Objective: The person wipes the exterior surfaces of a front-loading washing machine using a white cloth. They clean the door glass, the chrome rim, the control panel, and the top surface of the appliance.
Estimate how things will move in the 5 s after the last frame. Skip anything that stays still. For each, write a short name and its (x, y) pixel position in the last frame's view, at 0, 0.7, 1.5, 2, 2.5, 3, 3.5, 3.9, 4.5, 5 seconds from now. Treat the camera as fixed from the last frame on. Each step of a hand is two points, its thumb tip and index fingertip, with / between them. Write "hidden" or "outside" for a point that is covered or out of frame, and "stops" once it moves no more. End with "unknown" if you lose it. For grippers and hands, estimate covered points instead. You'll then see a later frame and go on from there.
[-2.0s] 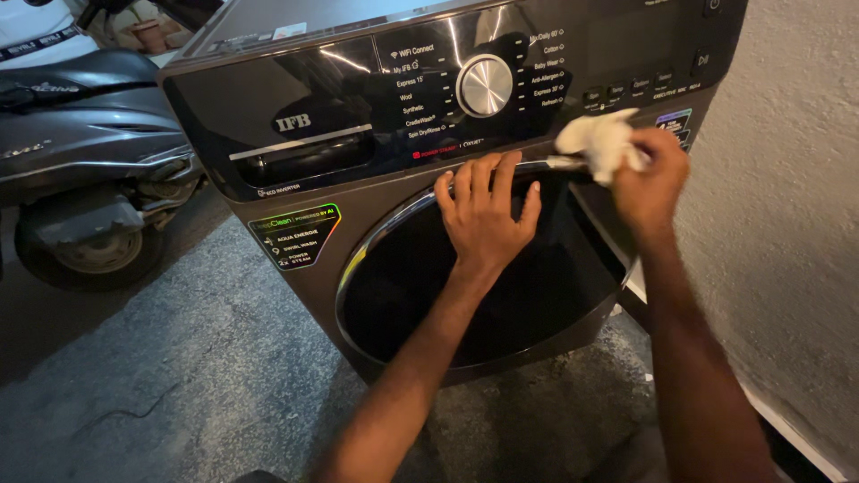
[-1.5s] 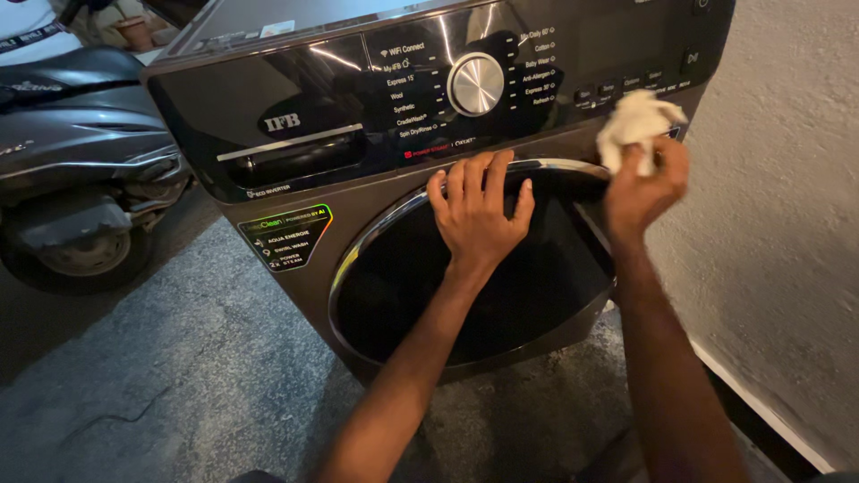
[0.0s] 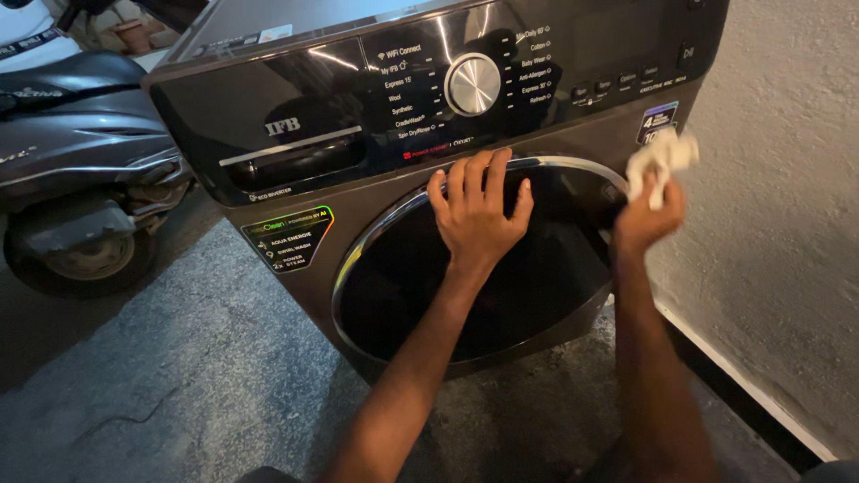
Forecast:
white cloth: (662, 160) (658, 227) (616, 286) (647, 247) (600, 134) (535, 137) (447, 156) (459, 160) (442, 177) (382, 222)
left hand: (524, 181)/(501, 151) (527, 179)/(503, 151) (527, 178)/(504, 150) (528, 181)/(506, 151) (528, 181)/(505, 149) (513, 188)/(489, 164) (459, 214)/(437, 179) (451, 181)/(456, 148) (387, 208)/(395, 187) (327, 212)/(334, 202)
right hand: (653, 174)/(657, 171) (650, 230)/(647, 237) (620, 275)/(610, 280) (643, 254)/(633, 259) (612, 143)/(621, 130) (553, 153)/(555, 137) (462, 181)/(457, 161) (436, 181)/(440, 165) (486, 176)/(510, 144) (486, 177)/(509, 148)

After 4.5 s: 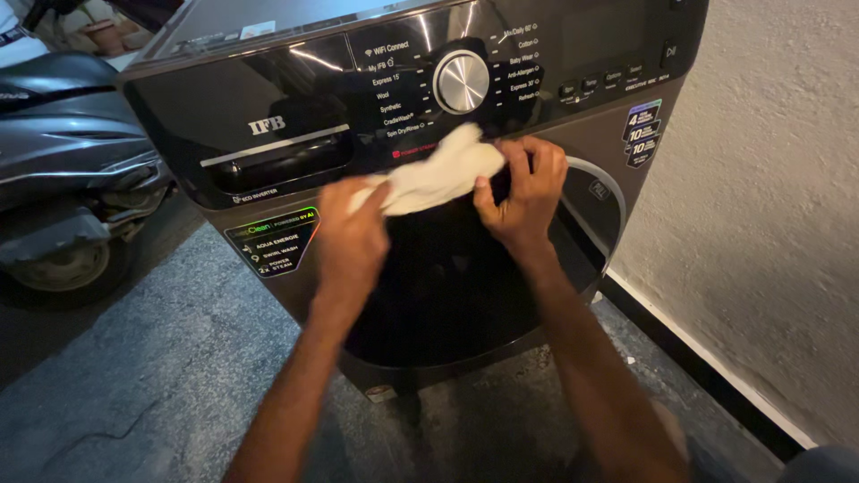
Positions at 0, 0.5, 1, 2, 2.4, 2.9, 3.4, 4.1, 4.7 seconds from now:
white cloth: (432, 177) (371, 222) (335, 238) (301, 260) (296, 247) (248, 210) (247, 232) (267, 297) (270, 246)
left hand: (377, 208)/(385, 187) (315, 213)/(323, 202) (319, 244)/(292, 223) (275, 285)/(252, 265) (272, 288)/(250, 269) (264, 292)/(262, 270) (252, 303)/(267, 273) (227, 311)/(269, 277) (247, 313)/(271, 287)
right hand: (476, 176)/(499, 144) (476, 177)/(499, 148) (344, 268)/(317, 235) (287, 287)/(271, 253) (279, 278)/(272, 254) (258, 248)/(236, 228) (254, 273)/(239, 253) (278, 324)/(266, 313) (275, 261)/(269, 250)

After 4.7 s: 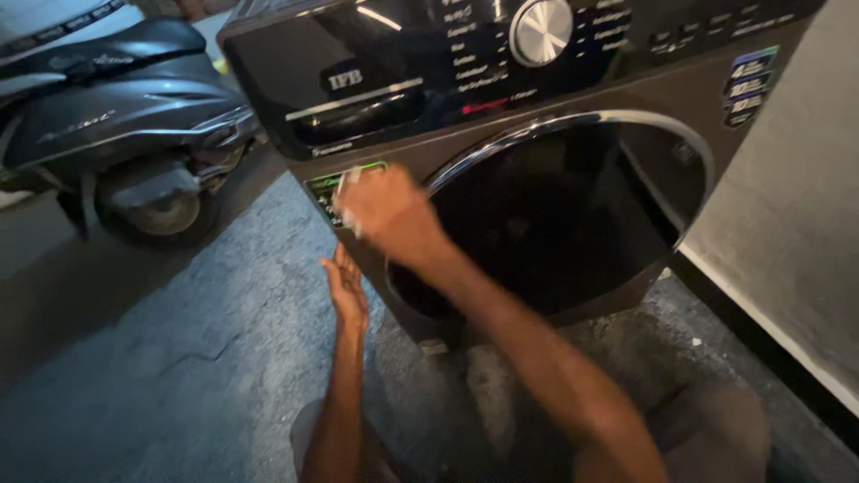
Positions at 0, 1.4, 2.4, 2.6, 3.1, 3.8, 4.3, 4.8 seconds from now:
white cloth: (349, 199) (377, 242) (360, 246) (390, 306) (380, 290) (366, 233) (574, 95) (580, 100)
left hand: (321, 264)/(340, 243) (379, 253)/(365, 234) (359, 263)/(342, 244) (395, 309)/(380, 297) (386, 294)/(371, 287) (356, 245)/(357, 223) (482, 187)/(448, 166) (475, 186)/(438, 169)
right hand: (354, 212)/(348, 202) (418, 217)/(420, 188) (417, 215)/(420, 187) (416, 215)/(419, 187) (417, 215)/(420, 187) (382, 267)/(371, 227) (573, 119)/(581, 89) (572, 107)/(582, 101)

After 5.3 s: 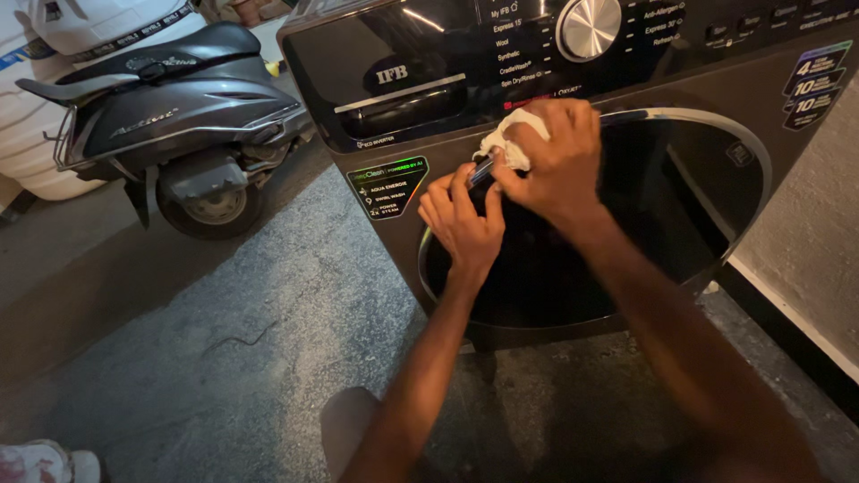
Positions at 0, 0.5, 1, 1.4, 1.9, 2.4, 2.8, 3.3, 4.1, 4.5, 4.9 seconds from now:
white cloth: (513, 140) (518, 135) (520, 39) (496, 91) (470, 37) (415, 23) (423, 41) (420, 111) (336, 133) (426, 115) (388, 110)
left hand: (498, 182)/(470, 165) (492, 184)/(467, 168) (495, 180)/(470, 167) (495, 182)/(470, 168) (486, 158)/(472, 157) outside/(336, 9) outside/(334, 2) (311, 2)/(332, 3) (216, 26)/(281, 19) (244, 13)/(284, 21) (262, 8)/(291, 29)
right hand: (496, 156)/(510, 133) (506, 156)/(519, 124) (539, 48)/(524, 11) (507, 104)/(493, 64) (492, 66)/(466, 4) (417, 54)/outside (434, 66)/(414, 5) (437, 130)/(406, 80) (353, 143)/(321, 94) (451, 138)/(425, 95) (418, 129)/(399, 104)

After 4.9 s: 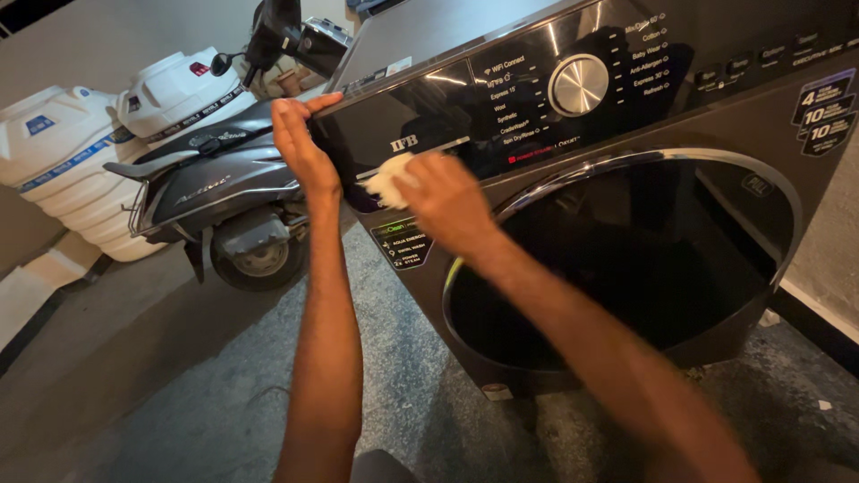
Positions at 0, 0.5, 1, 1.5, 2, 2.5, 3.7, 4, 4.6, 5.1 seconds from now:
white cloth: (391, 181) (366, 189) (366, 192) (402, 180) (438, 185) (388, 212) (475, 88) (479, 94) outside (662, 20)
left hand: (277, 107)/(303, 119) (278, 103)/(303, 118) (286, 106)/(310, 116) (294, 102)/(310, 116) (301, 103)/(309, 120) (304, 99)/(308, 119) (328, 96)/(313, 105) (451, 68)/(409, 45) (474, 86)/(413, 66) (487, 94)/(412, 67)
right hand: (419, 195)/(400, 175) (383, 206)/(374, 189) (384, 197)/(379, 188) (426, 191)/(413, 177) (455, 219)/(446, 204) (409, 234)/(383, 208) (496, 118)/(473, 68) (497, 127)/(471, 84) (666, 22)/outside (671, 57)/(654, 4)

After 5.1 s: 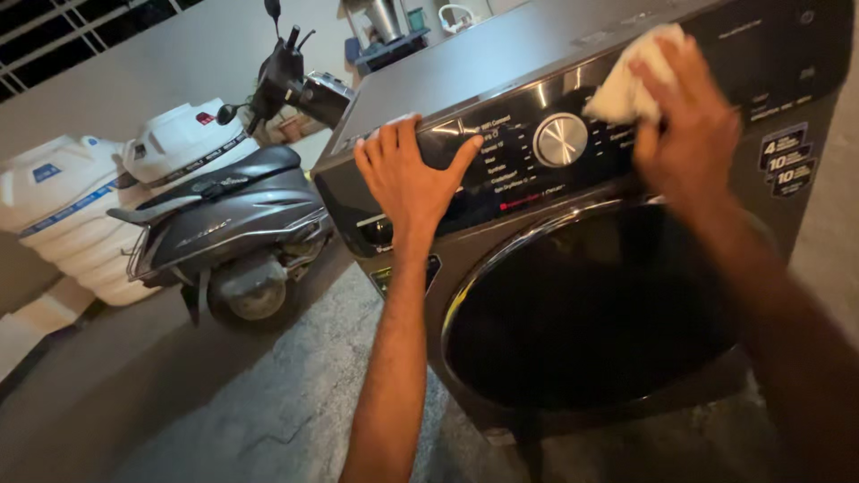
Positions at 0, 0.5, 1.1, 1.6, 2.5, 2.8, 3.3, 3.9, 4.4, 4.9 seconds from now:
white cloth: (635, 79) (567, 178) (502, 94) (478, 99) (602, 63) (621, 161) (524, 204) (685, 115) (719, 56) outside
left hand: (480, 141)/(412, 116) (476, 126)/(412, 111) (462, 125)/(409, 114) (448, 131)/(410, 117) (473, 132)/(412, 116) (476, 128)/(413, 114) (468, 130)/(412, 114) (465, 130)/(411, 115) (498, 120)/(430, 98) (522, 101)/(468, 88)
right hand: (646, 110)/(627, 66) (576, 211)/(560, 162) (521, 120)/(499, 81) (496, 123)/(479, 82) (618, 96)/(602, 59) (626, 193)/(620, 155) (549, 235)/(527, 200) (691, 129)/(696, 98) (720, 85)/(722, 36) (775, 40)/outside

